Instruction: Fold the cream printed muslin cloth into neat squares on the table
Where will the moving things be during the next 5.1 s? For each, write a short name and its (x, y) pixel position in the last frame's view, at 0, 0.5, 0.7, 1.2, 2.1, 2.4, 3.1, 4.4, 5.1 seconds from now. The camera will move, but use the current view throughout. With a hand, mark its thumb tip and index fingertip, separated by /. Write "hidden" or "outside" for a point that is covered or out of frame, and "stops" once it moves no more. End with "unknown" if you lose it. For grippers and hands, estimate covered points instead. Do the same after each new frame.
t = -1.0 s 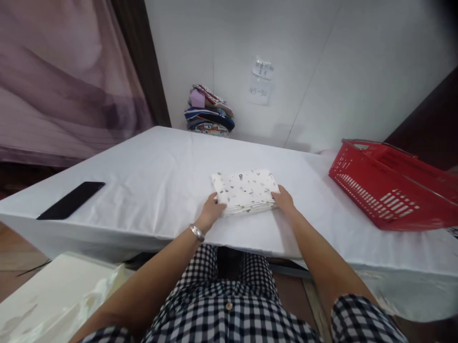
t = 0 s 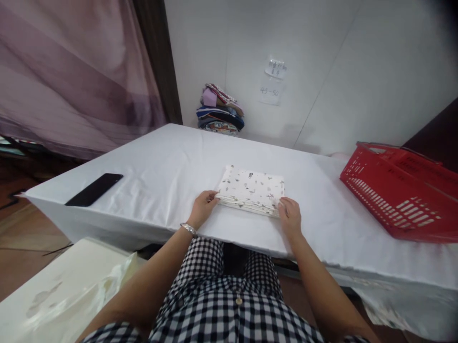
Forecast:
left hand: (218, 198)/(217, 194) (218, 199)/(218, 192) (218, 199)/(221, 195) (219, 197)/(221, 193) (222, 195)/(221, 196) (244, 200)/(245, 201) (284, 208)/(280, 206) (283, 211)/(280, 211) (282, 205)/(279, 208)
right hand: (281, 206)/(278, 201) (288, 206)/(284, 201) (271, 204)/(266, 202) (247, 200)/(245, 202) (249, 203)/(247, 205) (261, 204)/(257, 202) (288, 205)/(287, 208) stops

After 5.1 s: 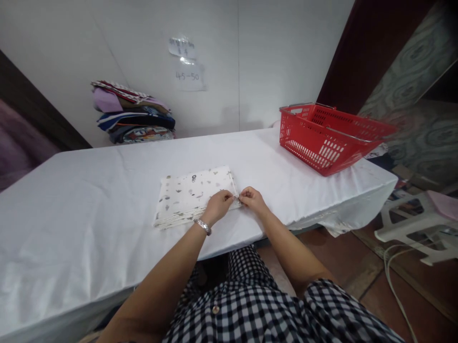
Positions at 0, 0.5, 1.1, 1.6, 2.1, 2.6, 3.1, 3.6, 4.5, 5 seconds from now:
left hand: (234, 197)/(233, 201) (234, 195)/(234, 200) (235, 198)/(234, 199) (233, 198)/(233, 199) (235, 204)/(235, 204) (235, 205)/(236, 201) (234, 201)/(234, 201) (235, 202)/(235, 201) (179, 220)/(185, 218) (187, 199)/(187, 190)
right hand: (239, 197)/(243, 196) (239, 198)/(242, 196) (239, 197)/(241, 196) (237, 201)/(239, 197) (240, 201)/(241, 196) (244, 194)/(245, 193) (239, 203)/(239, 198) (240, 203)/(240, 196) (239, 202)/(239, 196) (196, 204)/(193, 192)

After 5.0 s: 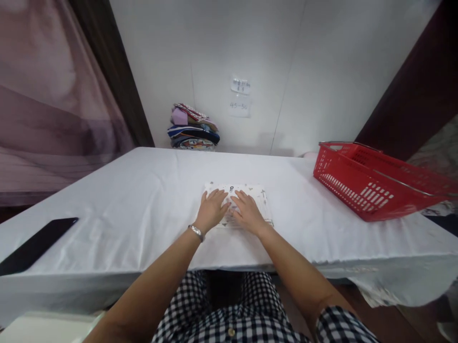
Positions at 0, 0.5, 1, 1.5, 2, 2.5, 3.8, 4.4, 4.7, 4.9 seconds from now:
left hand: (227, 204)/(227, 197) (227, 198)/(223, 191) (221, 193)/(213, 186) (212, 193)/(207, 188) (201, 211)/(199, 207) (217, 220)/(219, 218) (223, 220)/(224, 220) stops
right hand: (234, 210)/(232, 199) (233, 202)/(237, 191) (243, 193)/(251, 186) (244, 193)/(250, 186) (257, 220)/(254, 211) (253, 220)/(248, 217) stops

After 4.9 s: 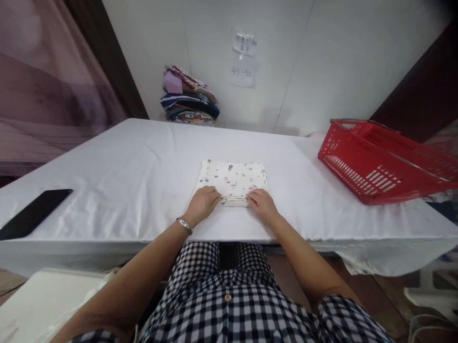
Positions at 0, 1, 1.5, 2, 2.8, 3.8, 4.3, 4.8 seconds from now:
cream printed muslin cloth: (231, 182) (231, 183) (231, 183) (231, 183) (232, 184) (232, 185) (231, 183) (224, 173)
left hand: (221, 197)/(220, 200) (227, 199)/(228, 197) (232, 205)/(241, 197) (219, 205)/(225, 198) (223, 182)/(221, 174) (222, 172)/(215, 164) (212, 176)/(202, 171) (197, 157)/(190, 150)
right hand: (249, 199)/(245, 198) (250, 201)/(246, 198) (261, 204)/(256, 198) (242, 203)/(241, 191) (241, 176)/(247, 168) (234, 177)/(237, 168) (258, 187)/(259, 178) (247, 192)/(248, 182)

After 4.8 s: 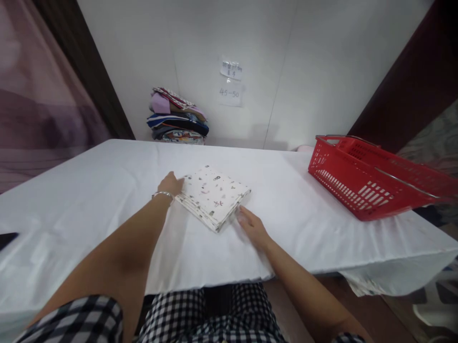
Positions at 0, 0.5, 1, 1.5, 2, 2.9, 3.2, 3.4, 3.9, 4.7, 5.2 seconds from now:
cream printed muslin cloth: (213, 196) (210, 195) (204, 203) stops
left hand: (184, 181)/(176, 173) (187, 194)/(176, 186) (173, 211)/(172, 205) (190, 230)/(193, 229) (192, 234)/(191, 227) (186, 230)/(192, 225) (186, 235)/(192, 231) (192, 237)/(194, 229) (194, 232)/(197, 229) (189, 234)/(197, 230) (187, 236)/(194, 229)
right hand: (240, 218)/(240, 206) (246, 188)/(244, 185) (241, 212)/(238, 212) (235, 222)/(231, 217) (236, 223)/(231, 218) (236, 221)/(230, 219) (233, 225)/(229, 221) (233, 225)/(229, 220) (238, 222)/(230, 218) (241, 222)/(234, 218) (226, 231)/(216, 221)

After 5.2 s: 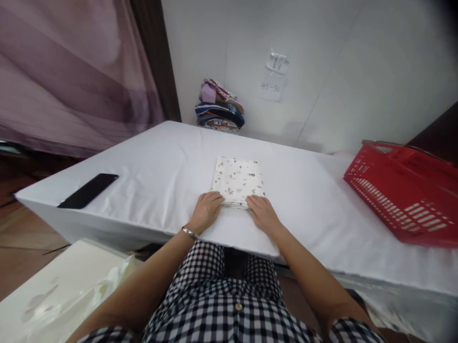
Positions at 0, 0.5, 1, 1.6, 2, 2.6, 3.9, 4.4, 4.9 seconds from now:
cream printed muslin cloth: (238, 181) (237, 182) (248, 188) stops
left hand: (221, 204)/(227, 200) (212, 198)/(213, 201) (250, 225)/(259, 224) (240, 194)/(243, 194) (241, 196)/(242, 199) (237, 194)/(240, 197) (237, 198)/(242, 197) (235, 197)/(241, 199) (238, 200)/(243, 199)
right hand: (253, 209)/(246, 199) (252, 209)/(247, 202) (285, 196)/(279, 188) (256, 210)/(253, 210) (253, 210)/(252, 209) (253, 209)/(252, 213) (254, 217)/(250, 213) (256, 216)/(251, 209) (257, 214)/(253, 209)

